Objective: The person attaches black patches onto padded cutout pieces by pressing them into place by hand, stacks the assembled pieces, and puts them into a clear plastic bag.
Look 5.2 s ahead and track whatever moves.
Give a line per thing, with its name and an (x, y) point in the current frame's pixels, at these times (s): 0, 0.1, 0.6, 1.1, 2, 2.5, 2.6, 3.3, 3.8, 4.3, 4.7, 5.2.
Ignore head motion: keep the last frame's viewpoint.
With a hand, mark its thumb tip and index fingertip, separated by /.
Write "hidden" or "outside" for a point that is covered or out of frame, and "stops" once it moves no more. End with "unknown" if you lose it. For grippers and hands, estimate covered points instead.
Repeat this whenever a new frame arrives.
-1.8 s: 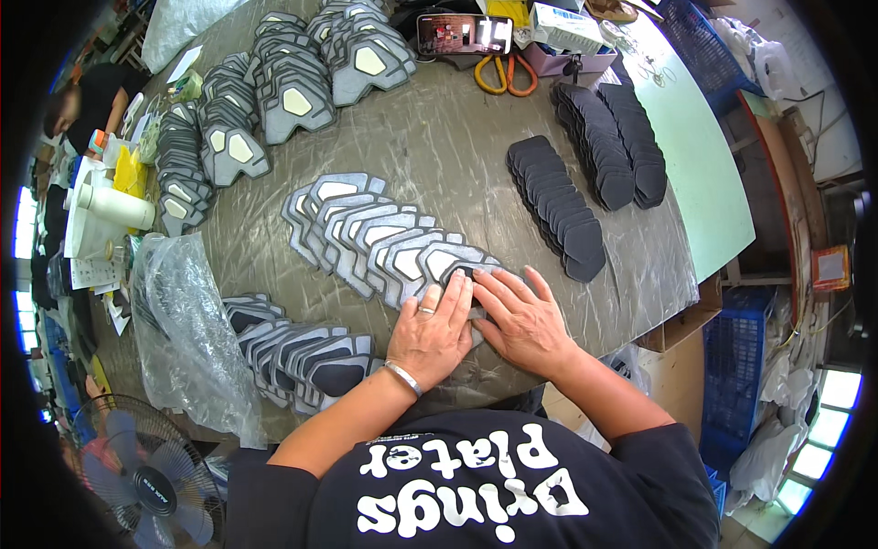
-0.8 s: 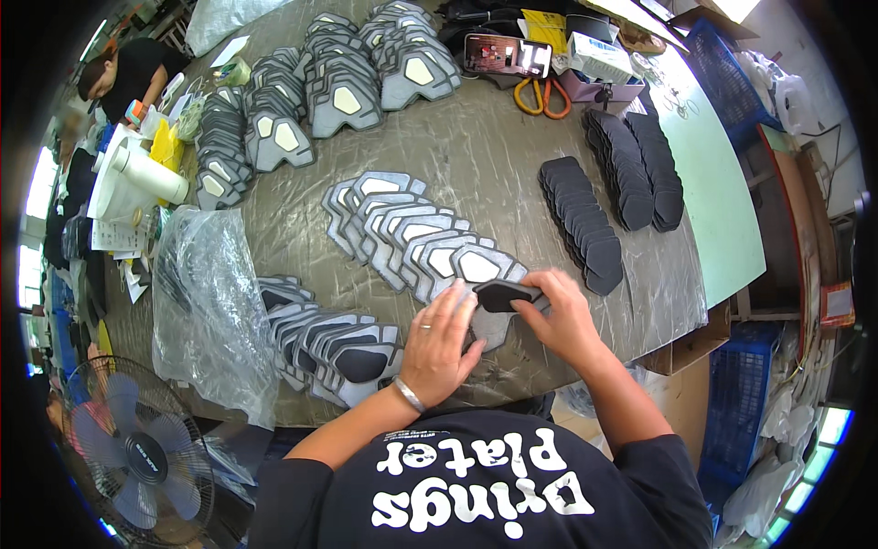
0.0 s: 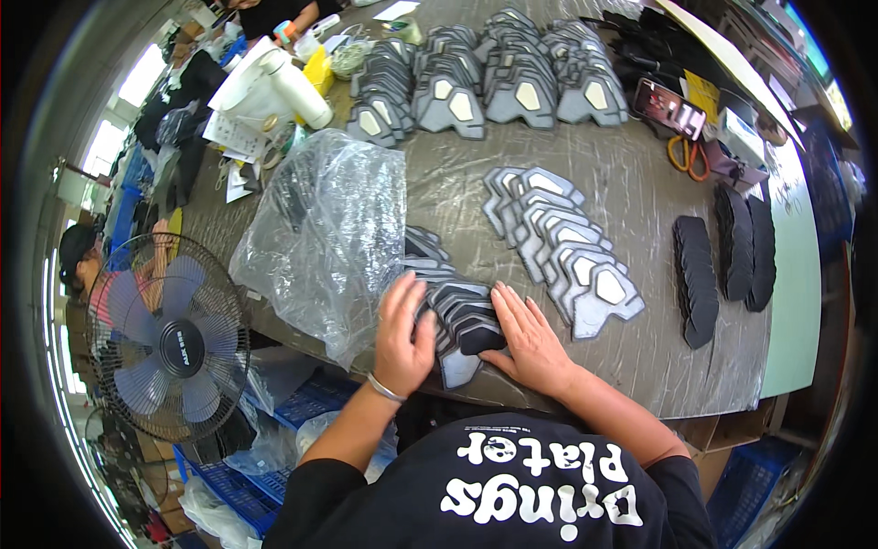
clear plastic bag: (327, 236) (327, 236) (327, 236) (327, 236) (327, 236) (327, 236) (327, 236) (297, 233) (261, 253) (271, 251) (273, 252) (272, 230)
large stack of patched grey pieces: (456, 318) (443, 316) (437, 309) (483, 362) (475, 352) (469, 346) (471, 350) (398, 300) (288, 239) (271, 226) (282, 225) (276, 231)
small stack of patched grey pieces: (423, 251) (423, 251) (423, 251) (423, 251) (423, 251) (423, 251) (423, 251) (423, 251) hidden hidden hidden (409, 265)
left hand: (430, 317)/(420, 283) (389, 292)/(375, 258) (447, 319)/(391, 263) (489, 408)/(453, 306) (477, 389)/(450, 299) (470, 372)/(436, 295) (468, 385)/(435, 299) (286, 289)/(285, 278) (295, 288)/(273, 255) (341, 306)/(317, 263) (343, 311)/(324, 270) (237, 264)/(241, 236)
right hand: (484, 359)/(495, 291) (481, 354)/(485, 277) (479, 355)/(449, 260) (501, 392)/(493, 303) (505, 393)/(484, 300) (484, 378)/(442, 339) (483, 379)/(447, 343) (413, 309)/(409, 248) (296, 237)/(313, 194) (275, 240)/(290, 188) (284, 234)/(293, 180) (426, 263)/(406, 202)

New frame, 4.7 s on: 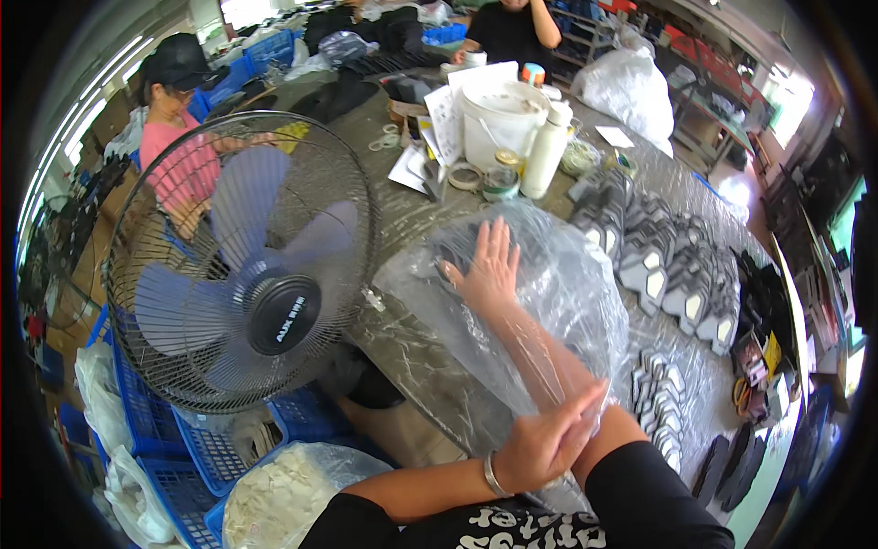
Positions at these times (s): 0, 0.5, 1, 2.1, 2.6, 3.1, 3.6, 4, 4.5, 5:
clear plastic bag: (510, 309) (530, 290) (530, 306) (511, 302) (519, 299) (525, 300) (507, 292) (529, 325) stops
small stack of patched grey pieces: hidden (562, 377) (551, 394) (527, 309) (440, 268) (439, 271) hidden hidden hidden hidden
black patch: hidden hidden hidden hidden hidden hidden hidden (698, 497) (683, 497) (679, 521)
left hand: (585, 418)/(594, 376) (506, 307)/(518, 278) (505, 365)/(510, 335) (588, 396)/(597, 366) (609, 406)/(622, 375) (585, 424)/(599, 399) (465, 405)/(477, 394) (604, 473)/(633, 431) (680, 498)/(708, 480) (668, 502)/(709, 477)
right hand: (445, 262)/(489, 221) (572, 382)/(581, 322) (546, 410)/(562, 362) (531, 309)/(533, 300) (406, 279)/(436, 240) (426, 294)/(443, 283) (635, 479)/(636, 479) (675, 508)/(685, 504) (692, 493)/(700, 488) (688, 526)/(690, 525)

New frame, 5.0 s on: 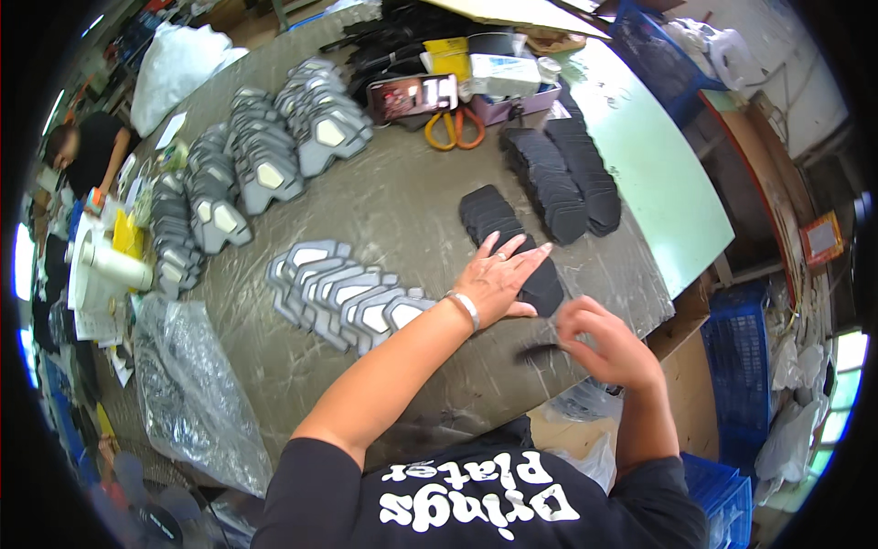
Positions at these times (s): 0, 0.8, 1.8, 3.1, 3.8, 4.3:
grey padded cutout piece: (407, 320) (431, 385) (428, 391) (435, 393) (404, 411) (289, 392)
black patch: (539, 353) (513, 349) (429, 380) (429, 379) (398, 403) (282, 378)
left hand: (533, 313)/(548, 246) (442, 395)/(415, 354) (428, 422)/(417, 397) (425, 424)/(423, 387) (406, 414)/(383, 376) (309, 367)/(263, 324)
right hand: (573, 336)/(574, 333) (526, 345)/(532, 338) (452, 377)/(474, 332) (443, 430)/(438, 378) (428, 413)/(429, 380) (405, 342)/(415, 283)

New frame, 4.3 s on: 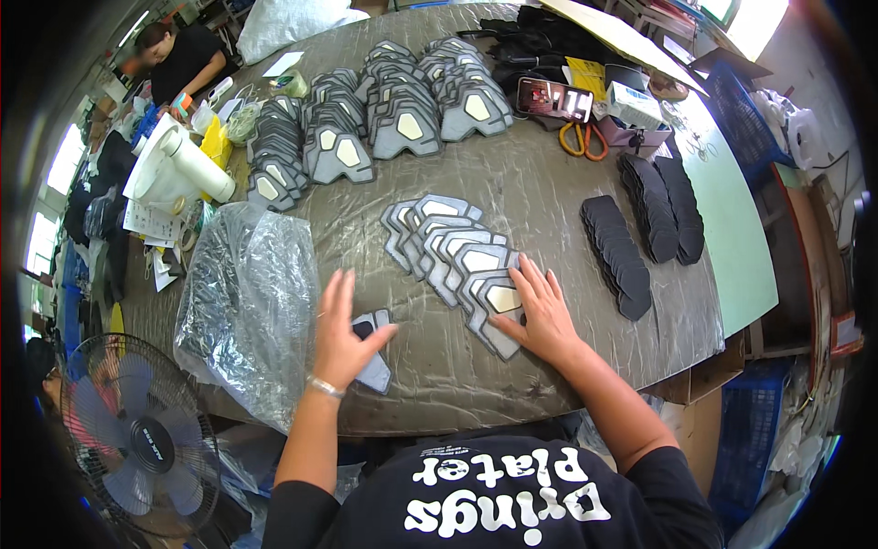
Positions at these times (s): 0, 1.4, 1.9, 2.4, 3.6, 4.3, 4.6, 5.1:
grey padded cutout piece: (499, 310) (506, 358) (504, 368) (511, 359) (513, 366) (510, 368) (509, 367) (468, 371)
black patch: (634, 303) (626, 303) (629, 300) (569, 345) (510, 348) (510, 352) (509, 352) (461, 363)
left hand: (387, 327)/(351, 272) (544, 334)/(555, 281) (606, 317)/(630, 258) (511, 341)/(514, 306) (496, 386)/(506, 352) (488, 398)/(498, 360) (485, 402)/(495, 365) (447, 370)/(440, 338)
right hand: (492, 321)/(513, 267) (633, 292)/(646, 275) (640, 286)/(643, 285) (591, 339)/(587, 346) (529, 343)/(535, 352) (510, 416)/(513, 364) (512, 406)/(515, 363) (509, 359)/(516, 330)

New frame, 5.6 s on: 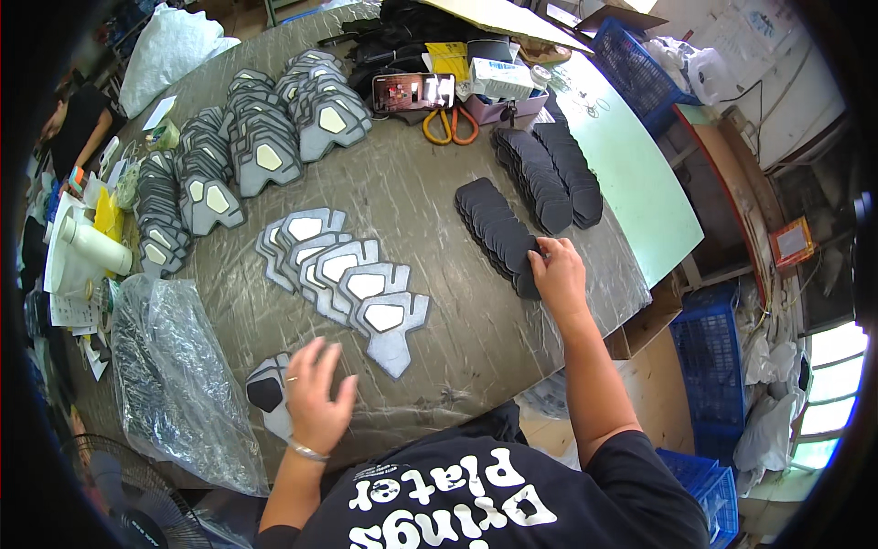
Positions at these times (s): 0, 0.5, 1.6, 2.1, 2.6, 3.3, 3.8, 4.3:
grey padded cutout piece: (388, 327) (389, 326) (412, 378) (411, 376) (417, 374) (412, 373) (378, 395) (267, 406)
black patch: (531, 279) (518, 282) (409, 365) (409, 364) (410, 360) (405, 364) (370, 388) (256, 401)
left hand: (348, 381)/(331, 347) (407, 336)/(394, 289) (407, 405)/(389, 375) (410, 403)/(400, 368) (409, 406)/(402, 368) (411, 396)/(401, 363) (395, 391)/(365, 360) (332, 370)/(294, 324)
right hand: (532, 253)/(539, 242) (530, 297)/(535, 291) (429, 362)/(450, 308) (427, 364)/(443, 313) (418, 411)/(407, 363) (455, 372)/(444, 334) (528, 250)/(535, 242) (541, 283)/(538, 281)

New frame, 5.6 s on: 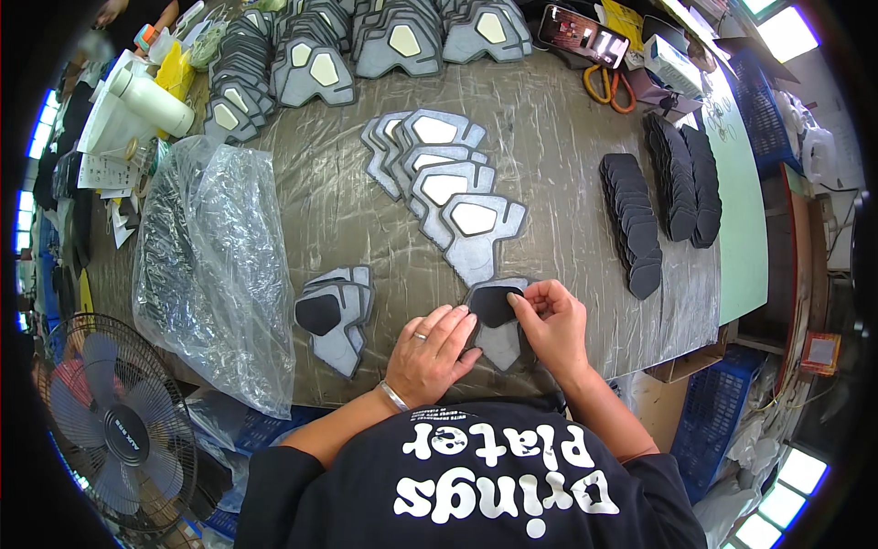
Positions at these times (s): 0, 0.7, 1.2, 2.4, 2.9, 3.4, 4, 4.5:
fanned row of grey padded pieces: (442, 185) (442, 185) (442, 185) (442, 185) (442, 185) (437, 185) (451, 224) (466, 240)
grey padded cutout piece: (498, 320) (500, 319) (505, 318) (502, 324) (451, 346) (344, 335) stops
black patch: (494, 305) (497, 305) (501, 304) (506, 305) (447, 338) (325, 320) stops
left hand: (471, 351)/(472, 322) (482, 350)/(486, 308) (476, 349)/(486, 306) (485, 355)/(489, 299) (445, 333)/(445, 293) (370, 234)/(343, 175) (446, 191)/(433, 145) (518, 319)/(525, 261)
right hand: (512, 297)/(525, 299) (509, 300)/(523, 299) (516, 308)/(539, 301) (492, 322)/(508, 275) (486, 311)/(498, 261) (420, 213)/(430, 157) (461, 292)/(478, 239) (631, 238)/(643, 228)

